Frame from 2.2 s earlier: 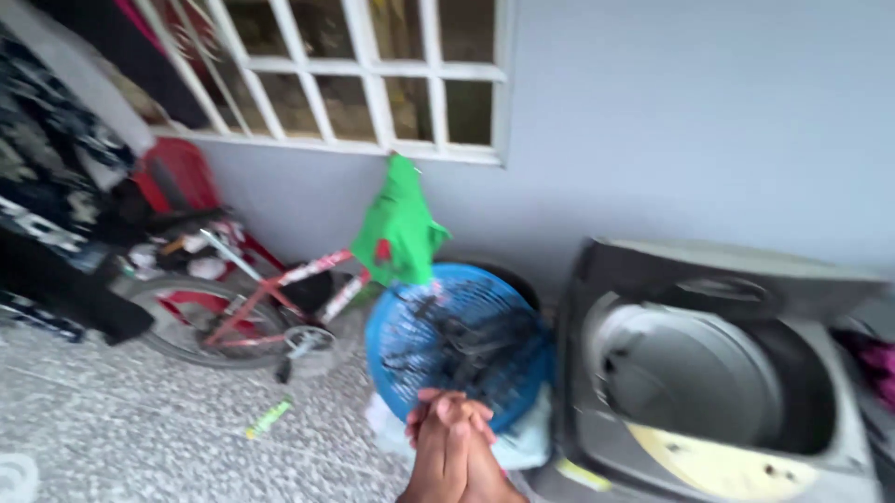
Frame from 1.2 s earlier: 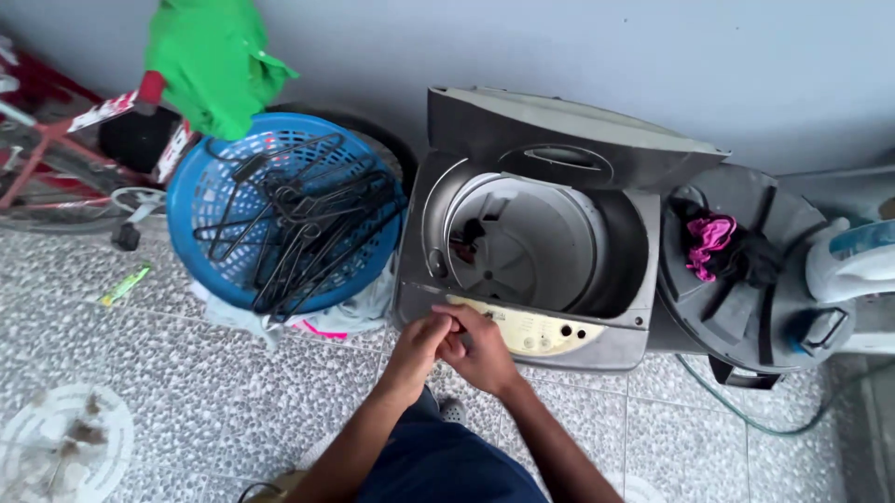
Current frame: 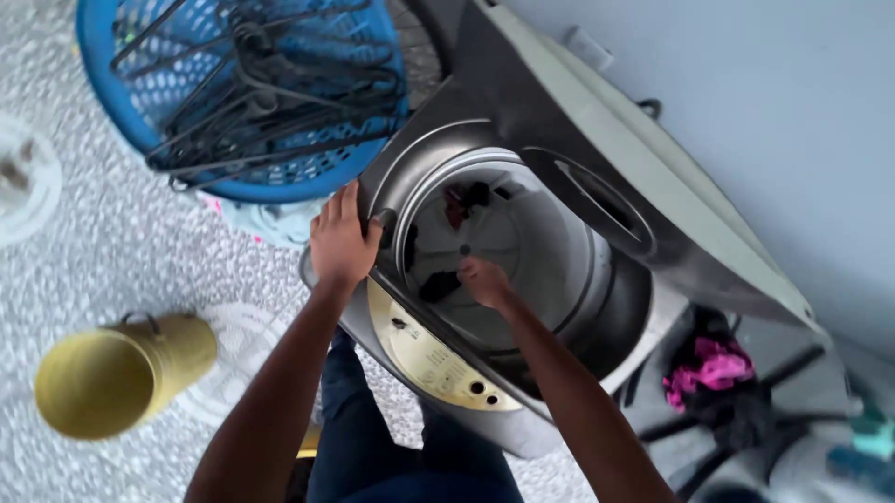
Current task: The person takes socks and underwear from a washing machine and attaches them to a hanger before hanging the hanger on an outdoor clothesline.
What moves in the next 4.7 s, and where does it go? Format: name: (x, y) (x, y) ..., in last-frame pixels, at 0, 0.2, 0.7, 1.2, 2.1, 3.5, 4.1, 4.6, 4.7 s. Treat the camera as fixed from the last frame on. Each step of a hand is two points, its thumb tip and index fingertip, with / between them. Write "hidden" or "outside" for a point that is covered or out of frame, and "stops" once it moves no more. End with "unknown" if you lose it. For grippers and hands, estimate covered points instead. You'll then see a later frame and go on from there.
gray sock with number 23: (439, 286) (439, 286) (442, 288) (439, 289) (434, 263) outside (9, 273) (169, 104) (206, 92)
left hand: (375, 221)/(354, 181) (379, 227)/(357, 186) (384, 235)/(362, 197) (385, 238)/(363, 200) (357, 247)/(340, 218) (80, 416)/(89, 395) (85, 254)/(85, 244) (143, 84)/(131, 80) (160, 77)/(162, 86)
right hand: (460, 274)/(461, 268) (452, 285)/(454, 283) (443, 302)/(448, 295) (450, 293)/(448, 285) (471, 256)/(469, 248) (78, 371)/(91, 331) (127, 258)/(136, 231) (239, 138)/(247, 127) (270, 127)/(272, 122)

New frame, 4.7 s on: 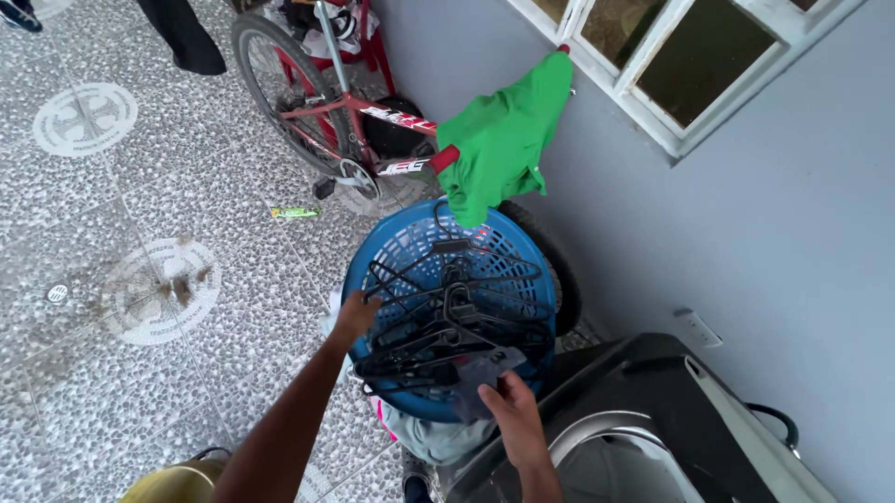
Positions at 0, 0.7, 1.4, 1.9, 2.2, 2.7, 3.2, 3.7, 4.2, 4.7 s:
gray sock with number 23: (481, 380) (468, 383) (369, 395) (339, 395) (310, 405) (301, 452) (314, 432) (289, 447) (302, 454) (270, 496)
black plastic hanger: (452, 265) (443, 260) (378, 298) (363, 306) (338, 295) (355, 309) (379, 340) (397, 349) (417, 353) (403, 368)
left hand: (379, 297)/(373, 299) (365, 295)/(364, 295) (283, 405)/(289, 398) (270, 445)/(269, 439) (265, 456)/(258, 456) (246, 465)/(249, 454) (258, 461)/(275, 446) (228, 444)/(241, 409) (239, 467)/(242, 431) (252, 469)/(276, 443)
right hand: (482, 384)/(479, 375) (477, 379)/(472, 374) (384, 358)/(382, 332) (343, 346)/(360, 325) (304, 363)/(319, 322) (287, 406)/(307, 361) (318, 370)/(312, 373) (322, 373)/(321, 378) (326, 389)/(332, 385) (286, 450)/(308, 462)

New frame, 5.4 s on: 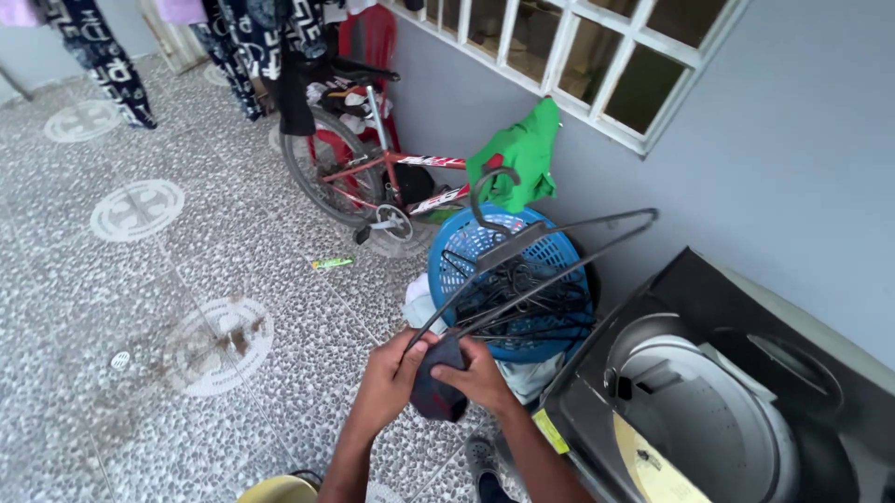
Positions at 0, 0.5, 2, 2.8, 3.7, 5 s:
gray sock with number 23: (439, 380) (472, 372) (604, 436) (595, 419) (586, 432) outside
black plastic hanger: (529, 265) (510, 260) (583, 324) (555, 325) (545, 335) (530, 383)
navy striped sock: hidden hidden (612, 416) hidden (594, 429) (613, 454)
left hand: (422, 342)/(437, 341) (435, 353)/(444, 360) (569, 424)/(578, 429) (564, 414)/(573, 416) (554, 430)/(564, 432) outside
right hand: (434, 366)/(439, 352) (496, 369)/(499, 355) (660, 433)/(654, 428) (569, 439)/(562, 433) (591, 410)/(588, 405) (608, 444)/(621, 447)

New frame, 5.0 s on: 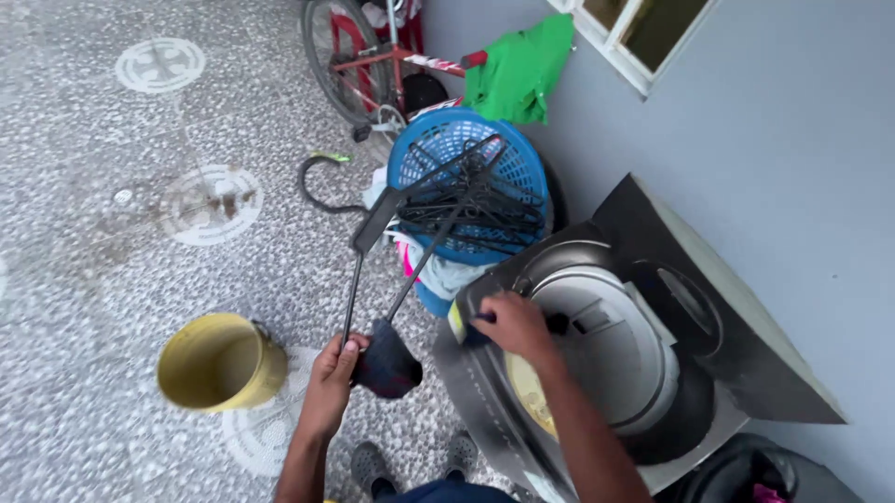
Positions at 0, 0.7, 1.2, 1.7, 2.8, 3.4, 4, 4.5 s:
black plastic hanger: (406, 235) (393, 233) (387, 231) (397, 230) (389, 231) (408, 235) stops
navy striped sock: (478, 328) (572, 308) (487, 331) (434, 341) (632, 353) (455, 330) (441, 334) (471, 316)
left hand: (354, 341)/(367, 348) (346, 346)/(361, 349) (340, 349)/(355, 352) (346, 344)/(363, 349) (340, 348)/(357, 351) (354, 346)/(373, 353) (370, 348)/(373, 368) (359, 347)/(369, 363)
right hand: (476, 318)/(486, 323) (529, 291)/(528, 292) (469, 327)/(483, 323) (447, 335)/(447, 316) (590, 305)/(578, 303) (476, 309)/(475, 308) (461, 333)/(484, 341) (494, 306)/(513, 317)

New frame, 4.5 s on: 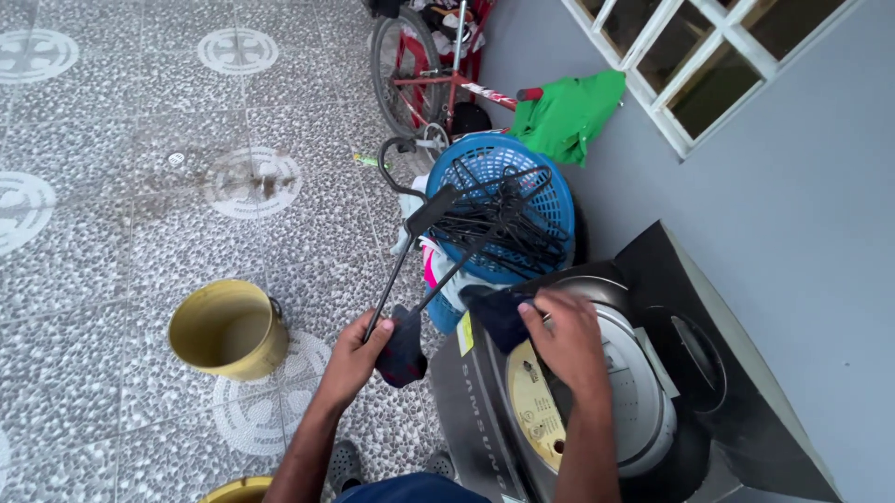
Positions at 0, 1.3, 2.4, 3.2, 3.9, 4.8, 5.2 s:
gray sock with number 23: (401, 349) (418, 350) (418, 359) (402, 364) (407, 368) (416, 386) (458, 378)
black plastic hanger: (453, 229) (508, 263) (525, 297) (508, 287) (515, 291) (515, 306) (518, 301)
navy striped sock: (498, 314) (471, 319) (479, 330) (488, 332) (490, 342) (481, 356) (510, 340)
left hand: (389, 320)/(394, 338) (415, 331)/(397, 349) (417, 337)/(424, 340) (392, 336)/(408, 344) (399, 337)/(409, 350) (446, 338)/(452, 348) (467, 326)/(477, 338)
right hand: (522, 307)/(537, 323) (485, 300)/(480, 277) (492, 332)/(481, 323) (539, 324)/(560, 302) (507, 329)/(501, 324) (502, 345)/(503, 351) (547, 387)/(546, 381)

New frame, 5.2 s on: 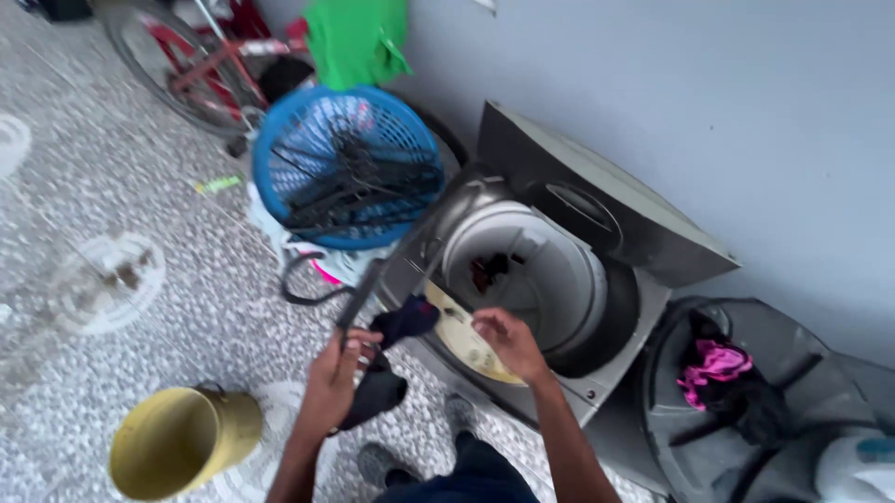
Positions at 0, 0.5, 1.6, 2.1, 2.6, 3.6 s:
gray sock with number 23: (375, 394) (391, 330) (360, 335) (366, 325) (348, 346) (461, 383)
black plastic hanger: (392, 279) (370, 254) (306, 282) (321, 272) (321, 274) (515, 304)
navy striped sock: (406, 321) (394, 272) (349, 301) (359, 287) (350, 294) (517, 341)
red and black patterned sock: (488, 271) (488, 271) (502, 273) (493, 270) (502, 266) (688, 376)
left hand: (352, 341)/(374, 339) (357, 297)/(369, 295) (309, 323)/(315, 325) (320, 310)/(325, 314) (305, 322)/(318, 319) (469, 333)/(478, 330)
right hand: (477, 326)/(474, 319) (503, 300)/(499, 304) (478, 286)/(485, 283) (488, 284)/(484, 271) (504, 275)/(503, 270) (694, 409)/(699, 400)

